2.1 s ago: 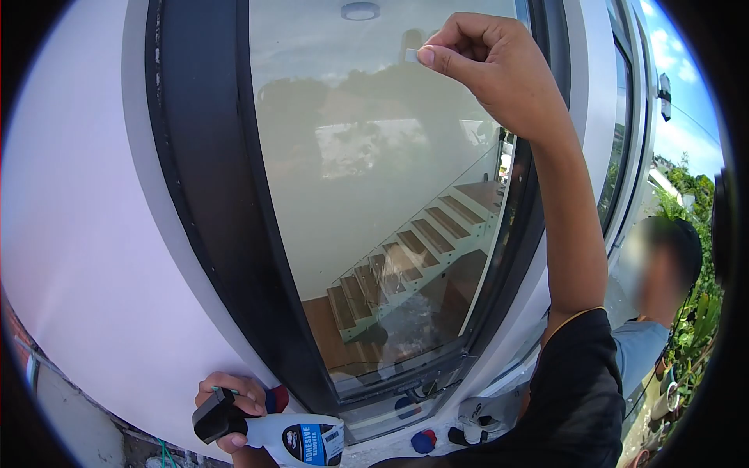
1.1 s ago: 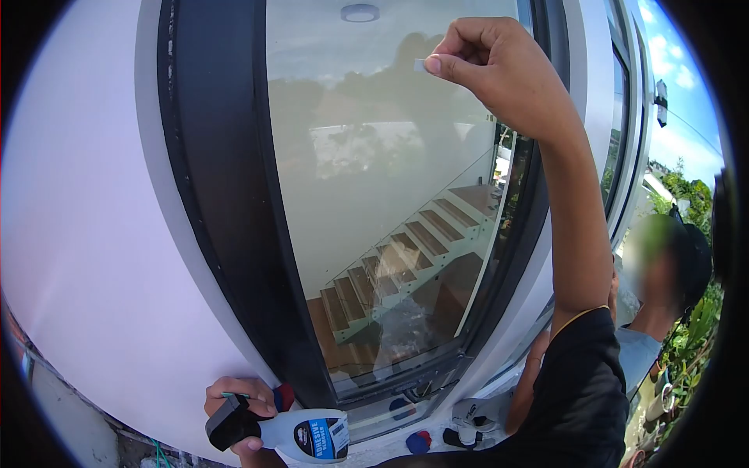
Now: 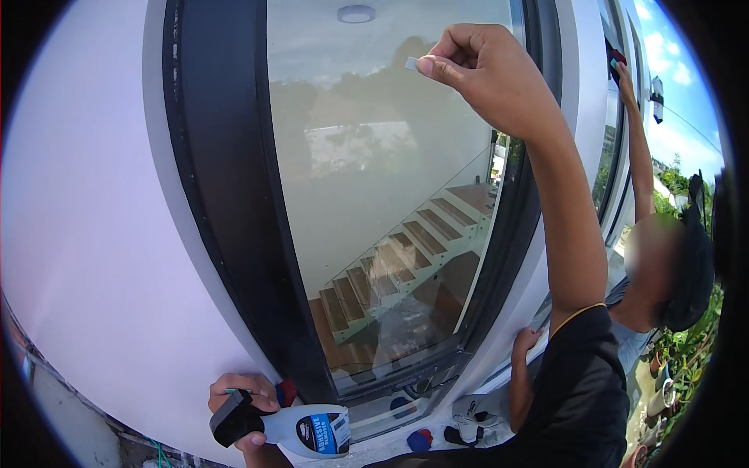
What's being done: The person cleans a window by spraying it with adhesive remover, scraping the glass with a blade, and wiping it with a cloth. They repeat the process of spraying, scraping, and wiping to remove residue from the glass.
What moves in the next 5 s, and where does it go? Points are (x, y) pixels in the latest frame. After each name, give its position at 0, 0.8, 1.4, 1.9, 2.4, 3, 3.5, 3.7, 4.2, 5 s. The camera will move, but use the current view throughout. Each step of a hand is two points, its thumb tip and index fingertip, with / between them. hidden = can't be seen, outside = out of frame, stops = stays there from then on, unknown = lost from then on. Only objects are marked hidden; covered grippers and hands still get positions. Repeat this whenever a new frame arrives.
adhesive remover spray bottle: (295, 429) (290, 431) (288, 425) (289, 429) (286, 437) (278, 435) (270, 437) (277, 433) (277, 427) (269, 429)
small metal razor blade: (413, 64) (368, 101) (351, 68) (354, 87) (354, 103) (347, 29) (367, 53) (388, 88) (407, 108) (397, 103)
red and blue cloth: (284, 393) (282, 394) (281, 393) (282, 395) (281, 403) (273, 397) (264, 402) (273, 402) (273, 400) (267, 401)
green plastic scraper: (234, 391) (233, 390) (242, 395) (244, 395) (240, 399) (230, 392) (220, 397) (230, 396) stops
left hand: (266, 438)/(268, 403) (258, 438)/(267, 403) (270, 436)/(274, 404) (274, 435)/(276, 403) (264, 439)/(270, 407) (257, 437)/(264, 405) (242, 441)/(251, 411) (248, 437)/(259, 409) (251, 429)/(260, 403) (245, 430)/(254, 406)
right hand: (427, 69)/(451, 75) (386, 119)/(380, 101) (368, 81)/(363, 69) (370, 98)/(365, 84) (370, 98)/(369, 89) (360, 38)/(363, 30) (380, 61)/(383, 58) (400, 97)/(397, 91) (419, 118)/(416, 110) (408, 118)/(405, 108)

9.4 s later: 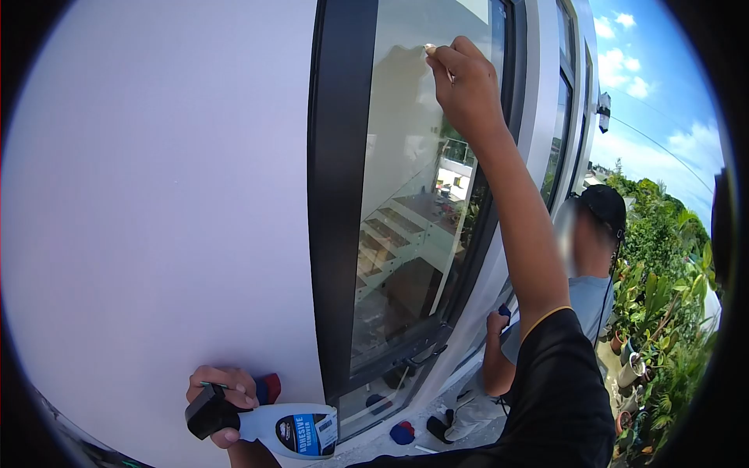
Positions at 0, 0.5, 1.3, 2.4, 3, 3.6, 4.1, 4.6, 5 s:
adhesive remover spray bottle: (276, 428) (275, 428) (275, 425) (282, 426) (389, 422) (458, 377) (484, 372) (481, 375) (475, 385)
small metal razor blade: (428, 48) (427, 50) (422, 56) hidden (398, 411) (454, 371) (470, 353) (470, 350) (453, 366)
red and blue cloth: (267, 387) (267, 387) (267, 385) (269, 387) hidden hidden (474, 369) (478, 365) (465, 385)
green plastic scraper: (212, 385) (211, 384) (211, 384) (220, 381) (367, 405) (439, 366) (469, 365) (467, 357) (456, 372)
left hand: (237, 435)/(247, 400) (236, 435)/(245, 400) (237, 435)/(244, 400) (244, 433)/(247, 396) (394, 427)/(386, 411) (460, 380)/(448, 371) (488, 375)/(472, 361) (476, 364)/(462, 358) (457, 369)/(459, 374)
right hand: (435, 62)/(432, 54) (435, 64)/(431, 56) (427, 74)/(424, 63) (388, 35)/(398, 29) (406, 413)/(399, 413) (458, 369)/(451, 370) (475, 355)/(468, 356) (474, 350)/(469, 351) (464, 361)/(457, 364)

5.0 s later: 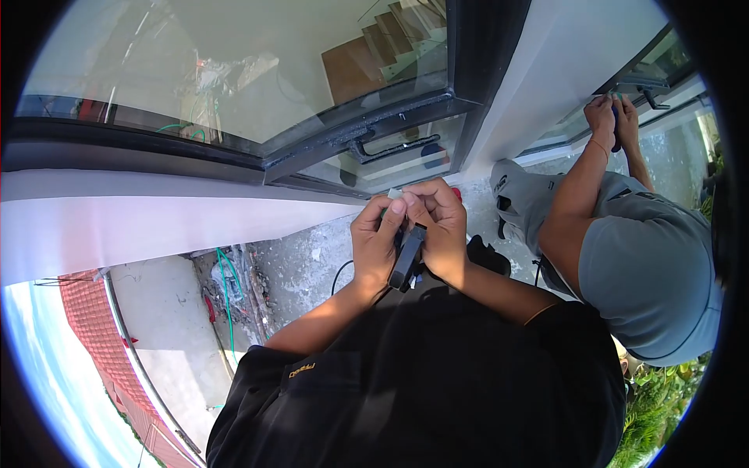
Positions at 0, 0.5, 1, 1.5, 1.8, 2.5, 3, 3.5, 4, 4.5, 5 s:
adhesive remover spray bottle: (407, 254) (392, 306) (410, 279) (369, 268) (363, 264) (364, 282) (421, 230) (425, 213) (423, 211) (415, 200) (409, 198)
small metal razor blade: (394, 193) (381, 210) (330, 229) (319, 253) (312, 256) (266, 217) (97, 142) hidden hidden hidden hidden
red and blue cloth: (398, 240) (390, 231) (364, 267) (345, 297) (343, 302) (320, 238) (365, 171) (374, 161) stops
green plastic scraper: (365, 218) (350, 229) (341, 236) (335, 270) (334, 279) (332, 302) (368, 213) (374, 200) stops
left hand: (399, 203)/(406, 211) (371, 209)/(389, 215) (323, 229)/(335, 228) (312, 251)/(328, 259) (308, 265)/(318, 263) (256, 222)/(273, 219) (103, 150)/(93, 149) unknown
right hand: (415, 196)/(406, 191) (414, 304)/(384, 287) (413, 317)/(391, 240) (342, 258)/(340, 228) (337, 258)/(334, 247) (341, 295)/(341, 288) (376, 207)/(378, 201) (384, 196)/(386, 190) (384, 199)/(386, 192) (387, 195)/(383, 186) (386, 192)/(382, 182)

